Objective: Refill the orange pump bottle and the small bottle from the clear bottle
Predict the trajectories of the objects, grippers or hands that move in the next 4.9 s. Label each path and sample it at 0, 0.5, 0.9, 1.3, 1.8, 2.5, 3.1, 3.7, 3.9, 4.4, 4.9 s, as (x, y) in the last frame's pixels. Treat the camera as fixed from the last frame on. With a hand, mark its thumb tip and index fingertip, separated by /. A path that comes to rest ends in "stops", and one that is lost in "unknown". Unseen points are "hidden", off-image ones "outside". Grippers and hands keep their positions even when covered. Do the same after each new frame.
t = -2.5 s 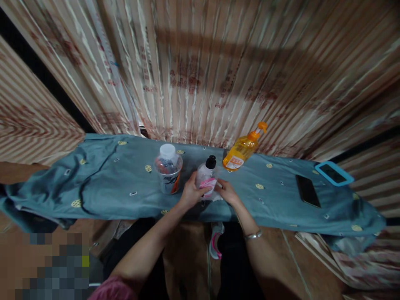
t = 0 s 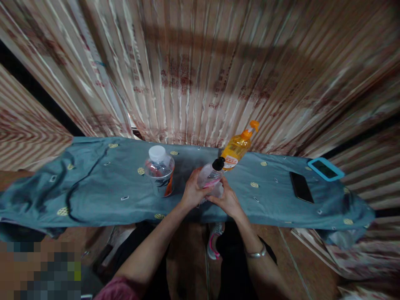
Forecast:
small bottle with black cap and pink label: (210, 176) (234, 169) stops
clear bottle with white cap: (161, 173) (161, 173) (161, 173) (161, 173) (164, 170) (172, 171) (181, 172) (172, 171) (162, 174) (157, 170) (185, 173)
white tissue: (216, 192) (216, 192) (215, 188) (213, 199) (193, 195) (164, 190) hidden (153, 189) (173, 189) (176, 190) hidden
left hand: (213, 187)/(207, 170) (222, 190)/(216, 172) (213, 201)/(217, 193) (208, 202)/(206, 180) (175, 178)/(148, 157) (180, 180)/(163, 161) (184, 181)/(169, 163) (181, 178)/(169, 166) (167, 177)/(158, 166) (168, 174)/(148, 160) (194, 183)/(177, 163)
right hand: (207, 193)/(215, 177) (225, 174)/(232, 172) (227, 171)/(233, 170) (219, 188)/(224, 186) unknown

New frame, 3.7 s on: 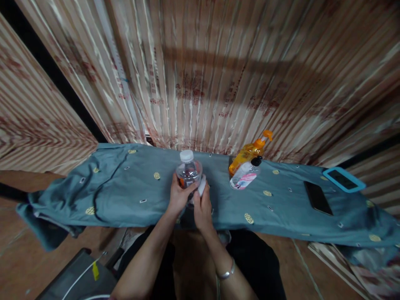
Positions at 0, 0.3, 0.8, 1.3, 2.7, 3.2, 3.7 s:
clear bottle with white cap: (189, 176) (181, 178) (175, 174) (202, 178) (167, 164) (168, 165) hidden
white tissue: (201, 187) (202, 191) (200, 193) hidden (200, 189) (217, 195) (236, 203)
left hand: (198, 183)/(186, 171) (187, 181)/(177, 170) (186, 178)/(167, 165) (211, 188)/(194, 169) (177, 173)/(163, 164) (174, 175)/(161, 163) unknown
right hand: (199, 188)/(203, 177) (202, 184)/(195, 183) (207, 188)/(210, 182) (201, 201)/(211, 180) (195, 202)/(196, 187) unknown

